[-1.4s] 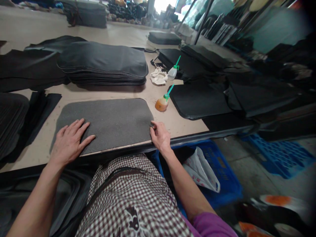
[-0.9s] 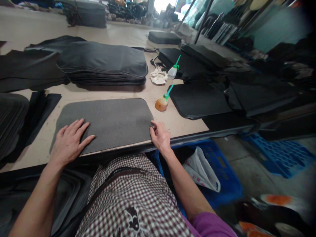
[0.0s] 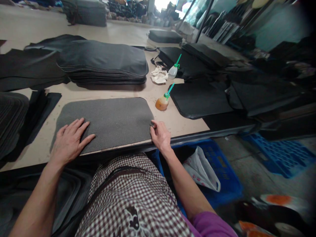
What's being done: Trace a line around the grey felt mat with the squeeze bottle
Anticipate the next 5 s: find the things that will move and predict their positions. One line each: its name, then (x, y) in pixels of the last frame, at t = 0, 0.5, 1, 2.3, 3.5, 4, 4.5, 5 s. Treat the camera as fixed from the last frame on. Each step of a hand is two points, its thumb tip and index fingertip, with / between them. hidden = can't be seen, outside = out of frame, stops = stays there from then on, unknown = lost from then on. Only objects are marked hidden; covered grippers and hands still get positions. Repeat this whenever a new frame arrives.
left hand: (92, 136)/(89, 122) (92, 136)/(89, 122) (92, 136)/(89, 123) (91, 136)/(89, 123) (88, 137)/(89, 123) (79, 132)/(81, 119) (96, 132)/(96, 120) (96, 132)/(96, 120)
right hand: (152, 127)/(152, 122) (153, 127)/(152, 122) (153, 128)/(151, 122) (152, 127)/(151, 122) (153, 127)/(149, 123) (155, 122)/(153, 118) (144, 98)/(145, 99) (145, 97)/(146, 99)

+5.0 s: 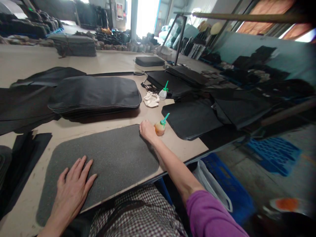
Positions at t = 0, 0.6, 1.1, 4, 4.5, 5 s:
left hand: (93, 176)/(92, 160) (93, 176)/(92, 161) (93, 177)/(91, 161) (22, 204)/(18, 189) (36, 221)/(39, 203) (51, 200)/(49, 187)
right hand: (142, 125)/(143, 126) (144, 126)/(143, 125) (102, 159)/(110, 141) (167, 147)/(172, 137) unknown

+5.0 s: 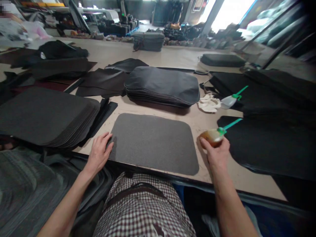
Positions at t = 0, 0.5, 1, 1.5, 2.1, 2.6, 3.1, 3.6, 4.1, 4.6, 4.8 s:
amber glue squeeze bottle with green nozzle: (212, 137) (183, 134) (189, 141) (195, 143) (166, 136) (132, 137) (129, 141) (123, 140) (126, 130) (131, 128) (132, 125)
left hand: (112, 143)/(113, 135) (144, 144)/(147, 134) (157, 123)/(156, 115) (165, 131)/(164, 121) (147, 149)/(149, 138) (150, 147)/(149, 132) (145, 147)/(146, 136) (144, 146)/(144, 136) (148, 147)/(144, 132) (150, 150)/(144, 131) (148, 149)/(145, 131)
right hand: (201, 139)/(216, 136) (182, 138)/(184, 125) (198, 142)/(192, 135) (207, 140)/(189, 139) (168, 140)/(169, 127) (132, 141)/(136, 128) (128, 144)/(132, 131) (122, 142)/(126, 131) (125, 131)/(129, 124) (127, 127)/(133, 120) (129, 125)/(135, 118)

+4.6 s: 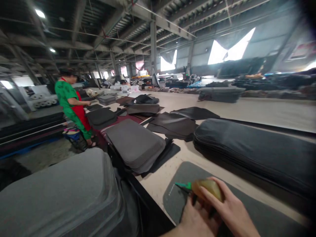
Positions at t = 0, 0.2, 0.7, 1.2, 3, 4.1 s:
amber glue squeeze bottle with green nozzle: (206, 190) (205, 187) (209, 183) (213, 180) (263, 188) outside
left hand: outside/(221, 206) outside/(224, 206) outside/(222, 207) (223, 224)/(214, 195) (221, 224)/(215, 199) (221, 224)/(215, 199)
right hand: (201, 187)/(205, 179) (202, 185)/(206, 177) (209, 182)/(211, 177) (212, 177)/(214, 175) (263, 187)/(270, 186) outside

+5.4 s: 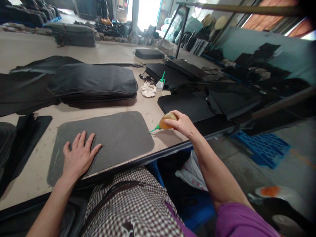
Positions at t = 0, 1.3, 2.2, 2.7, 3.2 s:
amber glue squeeze bottle with green nozzle: (168, 121) (67, 164) (142, 140) (168, 137) (135, 160)
left hand: (98, 146)/(93, 135) (47, 175)/(48, 169) (49, 174)/(45, 168) (46, 172)/(49, 163) (71, 167)/(79, 160)
right hand: (164, 120)/(167, 118) (58, 175)/(63, 155) (137, 144)/(137, 133) (164, 138)/(165, 132) (133, 161)/(136, 153)

